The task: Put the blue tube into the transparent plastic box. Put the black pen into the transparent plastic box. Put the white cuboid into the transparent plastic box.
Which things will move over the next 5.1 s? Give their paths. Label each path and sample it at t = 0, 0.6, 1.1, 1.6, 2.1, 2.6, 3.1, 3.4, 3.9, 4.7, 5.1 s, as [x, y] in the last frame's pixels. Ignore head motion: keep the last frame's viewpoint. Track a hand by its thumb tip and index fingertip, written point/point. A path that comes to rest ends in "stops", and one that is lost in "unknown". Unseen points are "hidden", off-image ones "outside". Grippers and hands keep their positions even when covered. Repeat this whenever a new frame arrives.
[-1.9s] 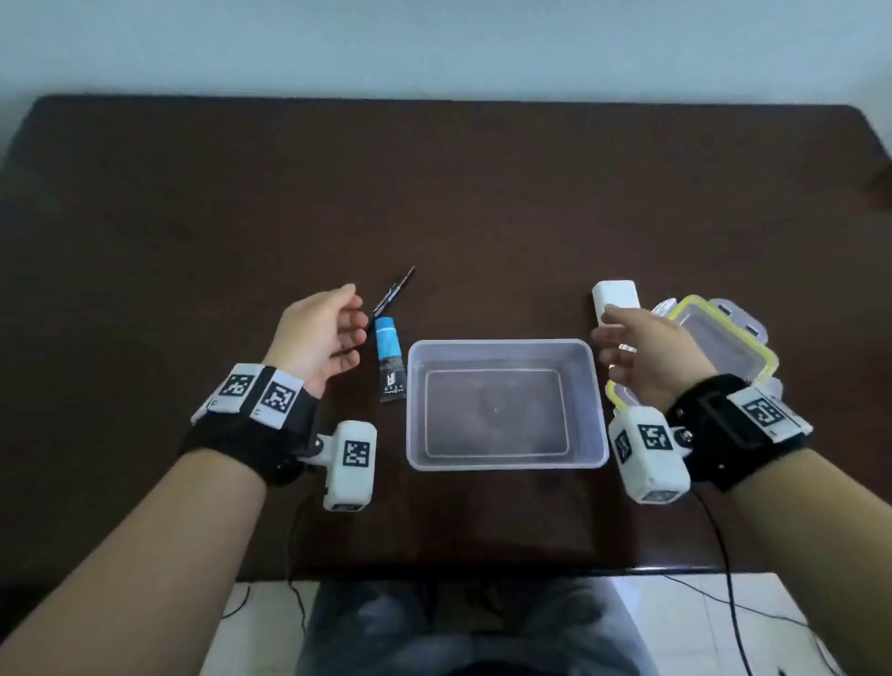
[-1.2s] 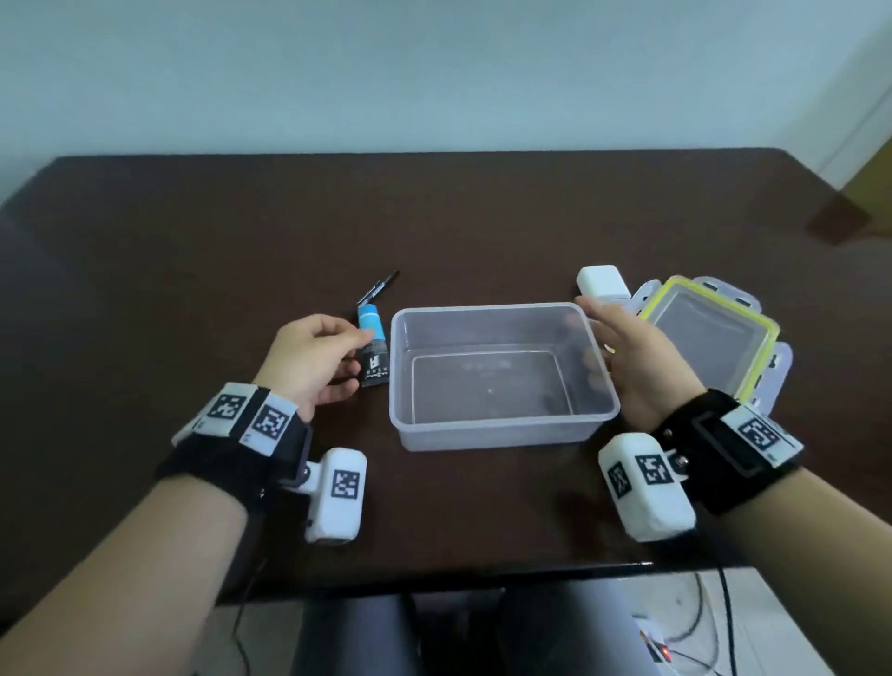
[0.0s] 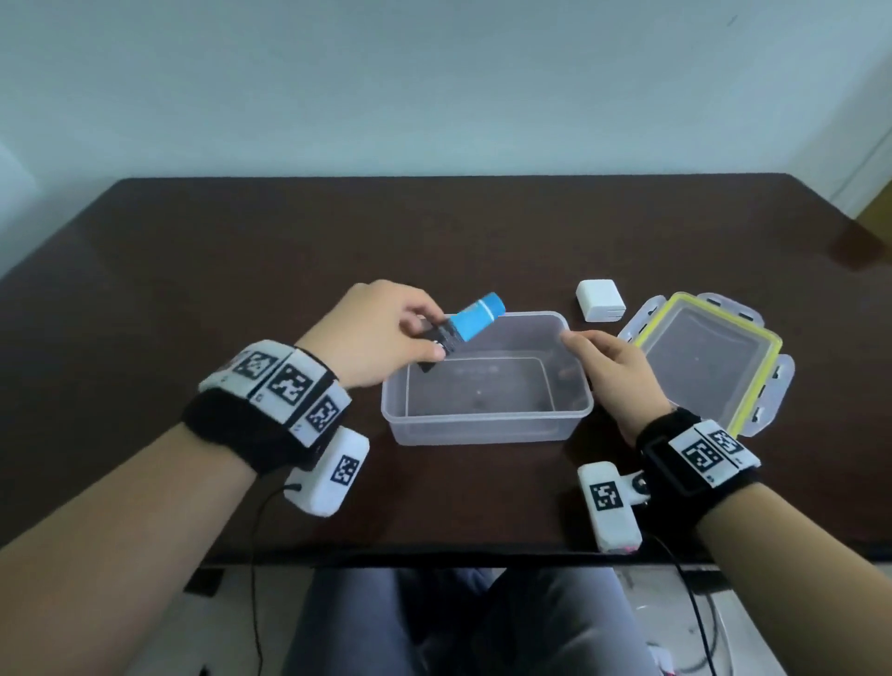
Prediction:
blue and black tube: [459, 328] [486, 356] [484, 368] stops
black pen: [389, 299] [389, 299] [389, 299] [383, 301] [445, 277] [482, 399] [506, 398] stops
white cuboid: [601, 300] [601, 300] [601, 300] [601, 300] [601, 300] [601, 300] [601, 300] [601, 300] [601, 300] [532, 283] [467, 384]
left hand: [447, 352]/[448, 323] [445, 350]/[472, 344] [376, 266]/[400, 264] [369, 328]/[362, 313] [399, 302]/[410, 290] [453, 381]/[465, 379] [427, 294]/[430, 287] [385, 326]/[383, 312] [402, 326]/[386, 314] [393, 317]/[395, 359] [404, 315]/[391, 365]
right hand: [562, 333]/[552, 344] [563, 328]/[544, 338] [568, 327]/[549, 333] [561, 329]/[546, 334] [559, 330]/[545, 338] [564, 332]/[549, 341] [563, 332]/[547, 343] [571, 318]/[557, 331] [607, 292]/[625, 290] [539, 305]/[539, 293] [484, 397]/[474, 381]

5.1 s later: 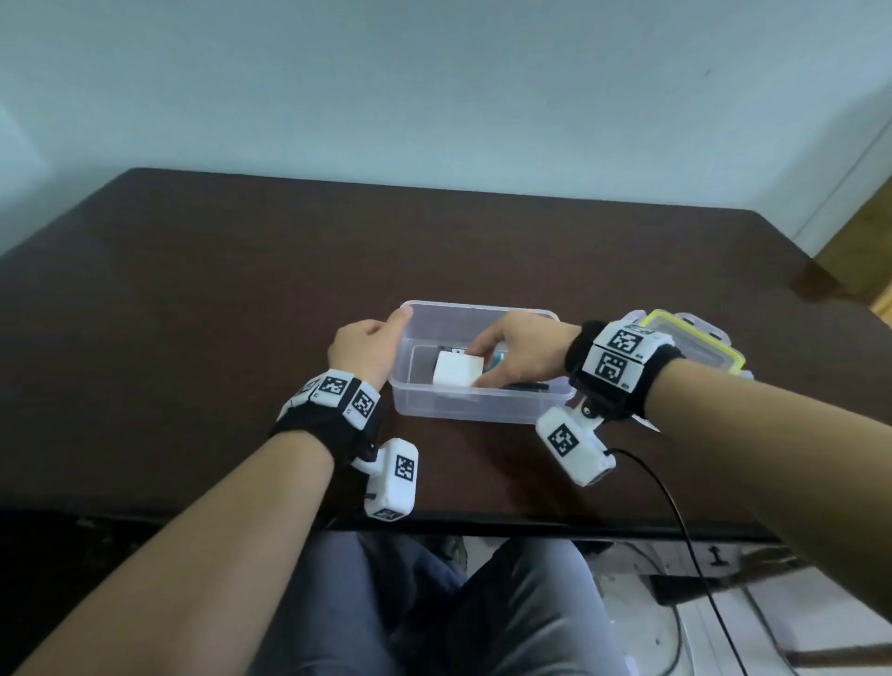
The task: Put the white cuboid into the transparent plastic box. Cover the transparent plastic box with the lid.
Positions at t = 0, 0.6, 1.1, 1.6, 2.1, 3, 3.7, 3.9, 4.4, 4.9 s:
clear lid with yellow rim: [683, 353] [683, 353] [683, 353] [683, 353] [715, 396] [497, 281] [487, 321] [492, 332] [487, 341] [490, 346]
left hand: [404, 304]/[390, 349] [405, 312]/[387, 349] [403, 311]/[397, 348] [413, 310]/[417, 318] [424, 307]/[430, 316] [421, 237]/[421, 259] [423, 309]/[392, 279] [418, 325]/[390, 296] [407, 328]/[409, 320] [408, 321]/[409, 348]
right hand: [473, 382]/[464, 369] [473, 399]/[463, 376] [506, 317]/[507, 311] [718, 351]/[737, 347] [717, 402]/[730, 406] [522, 276]/[503, 269] [570, 334]/[574, 323] [568, 340]/[573, 330] [561, 342]/[557, 335] [564, 340]/[558, 351]

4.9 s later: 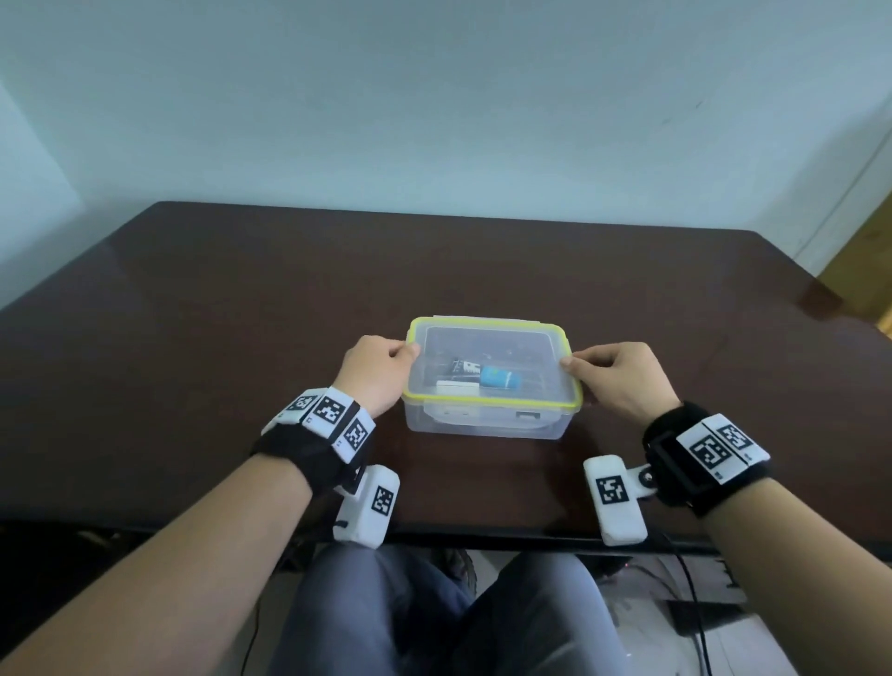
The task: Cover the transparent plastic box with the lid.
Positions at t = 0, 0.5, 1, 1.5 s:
clear lid with yellow rim: [492, 361] [493, 340] [486, 299] [486, 298]
transparent plastic box: [491, 386] [490, 366] [482, 325] [482, 329]
left hand: [416, 341]/[417, 367] [417, 323]/[429, 344] [417, 286]/[423, 289] [412, 294]/[420, 303]
right hand: [567, 358]/[561, 368] [565, 341]/[556, 351] [549, 303]/[542, 310] [552, 298]/[552, 306]

